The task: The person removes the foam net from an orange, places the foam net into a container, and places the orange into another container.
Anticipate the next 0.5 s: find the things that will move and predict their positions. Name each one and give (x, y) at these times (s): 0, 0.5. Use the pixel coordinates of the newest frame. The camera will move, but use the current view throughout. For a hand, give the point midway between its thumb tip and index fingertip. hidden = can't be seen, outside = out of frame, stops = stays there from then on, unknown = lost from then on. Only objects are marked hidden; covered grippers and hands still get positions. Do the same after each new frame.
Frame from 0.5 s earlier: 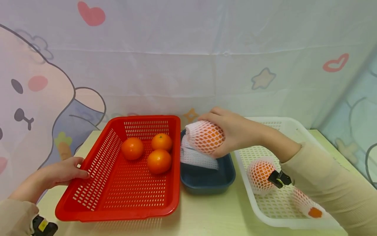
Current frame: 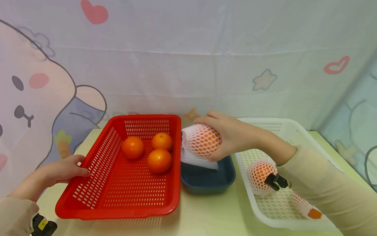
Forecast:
left hand: (95, 167) (94, 155)

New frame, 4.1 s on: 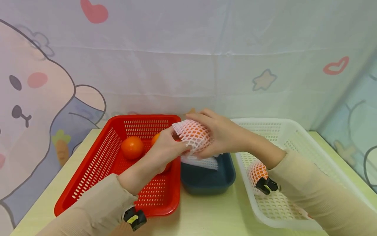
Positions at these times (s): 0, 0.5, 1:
right hand: (190, 136) (195, 134) (200, 132)

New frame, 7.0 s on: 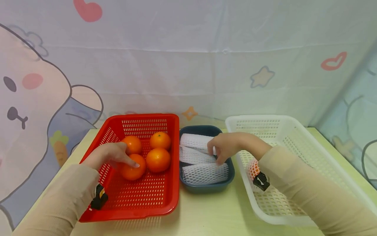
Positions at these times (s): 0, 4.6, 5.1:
large orange: (133, 167) (153, 192) (153, 192)
left hand: (137, 159) (95, 165) (96, 165)
right hand: (212, 157) (253, 172) (252, 171)

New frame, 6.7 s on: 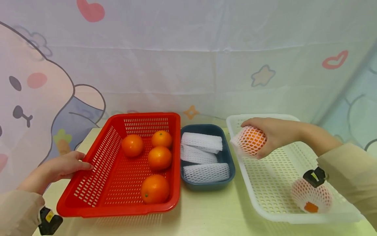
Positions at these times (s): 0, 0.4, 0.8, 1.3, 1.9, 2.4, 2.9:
small orange: (253, 140) (243, 137) (236, 137) (227, 137) (215, 137) (210, 138) hidden
white foam net: (249, 141) (239, 138) (233, 138) (223, 138) (211, 138) (206, 139) hidden
right hand: (243, 140) (235, 138) (230, 138) (221, 137) (209, 138) (205, 139) unknown

